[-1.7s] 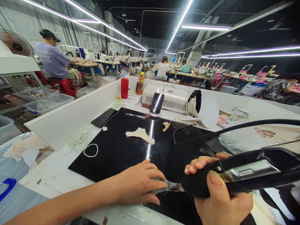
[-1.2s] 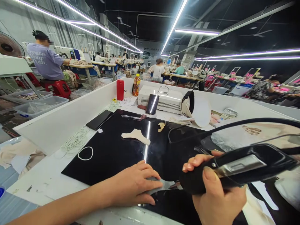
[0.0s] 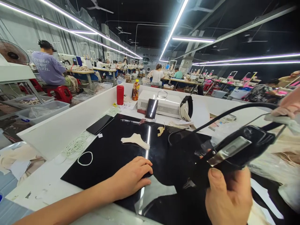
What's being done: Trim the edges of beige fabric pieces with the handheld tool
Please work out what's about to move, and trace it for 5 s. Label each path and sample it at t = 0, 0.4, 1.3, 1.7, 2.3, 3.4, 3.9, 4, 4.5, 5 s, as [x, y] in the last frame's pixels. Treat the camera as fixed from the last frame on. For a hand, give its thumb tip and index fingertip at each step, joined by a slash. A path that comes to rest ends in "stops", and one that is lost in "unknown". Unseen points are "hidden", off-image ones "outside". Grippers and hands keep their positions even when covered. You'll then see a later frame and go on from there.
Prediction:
black handheld electric trimming tool: [232, 155] [237, 165] [237, 165] [237, 165] [231, 147] [189, 146] [200, 146] [205, 145] [211, 147] [194, 148]
sheer beige curved fabric piece: [155, 191] [152, 188] [149, 187] [151, 182] [157, 186] [158, 187] [156, 187] [154, 184] [155, 185] [156, 186]
left hand: [149, 182]/[152, 176] [149, 181]/[150, 180] [150, 180]/[150, 179] [144, 170]/[149, 167] [152, 189]/[156, 183] [156, 189]/[157, 182] [153, 187]/[156, 182] [150, 180]/[154, 177] [151, 181]/[155, 179] [153, 188]/[156, 183]
right hand: [204, 171]/[208, 158] [164, 179]/[160, 169] unknown

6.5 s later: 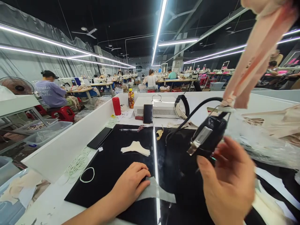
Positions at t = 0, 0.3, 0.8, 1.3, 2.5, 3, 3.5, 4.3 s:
black handheld electric trimming tool: [205, 142] [227, 146] stops
sheer beige curved fabric piece: [154, 191] [154, 193] [142, 171] [136, 147] stops
left hand: [147, 181]/[150, 179] [148, 181]/[150, 184] [144, 165]/[141, 164] [132, 145]/[132, 144] [148, 166]/[147, 168] unknown
right hand: [198, 156]/[218, 141] [181, 176]/[177, 170] [153, 171]/[152, 175] [142, 146]/[141, 150] unknown

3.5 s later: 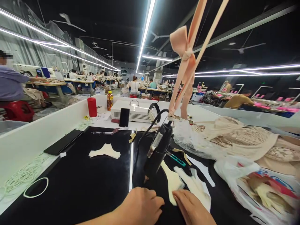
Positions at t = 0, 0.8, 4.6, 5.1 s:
left hand: [159, 211]/[158, 207] [167, 211]/[169, 194] [115, 184]/[120, 189] [114, 186]/[121, 183]
right hand: [179, 200]/[171, 193] [177, 194]/[173, 197] [177, 201]/[174, 197] [192, 190]/[191, 186]

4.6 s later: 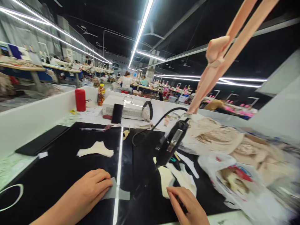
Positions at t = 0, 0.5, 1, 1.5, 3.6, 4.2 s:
sheer beige curved fabric piece: [112, 191] [116, 186] [116, 186] [116, 186] [125, 191] [107, 185]
thin translucent fabric piece: hidden [186, 181] [186, 181] [174, 169] [195, 176] [202, 179]
left hand: [109, 185]/[114, 189] [108, 187]/[116, 183] [108, 186]/[115, 179] [108, 186]/[115, 180] [115, 194]/[125, 194] [190, 202]/[189, 189]
right hand: [170, 196]/[168, 193] [183, 185]/[182, 181] [174, 172]/[176, 176] [175, 172]/[177, 173] [201, 170]/[202, 171] [207, 175]/[204, 175]

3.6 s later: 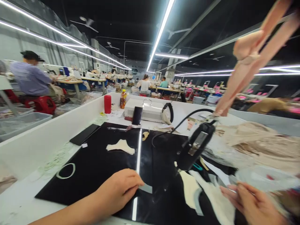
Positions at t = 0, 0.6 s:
sheer beige curved fabric piece: [144, 187] [129, 178]
thin translucent fabric piece: [227, 189] [238, 193]
left hand: [137, 185]/[145, 188] [221, 217]/[219, 202]
right hand: [236, 184]/[238, 186] [245, 191]/[242, 191]

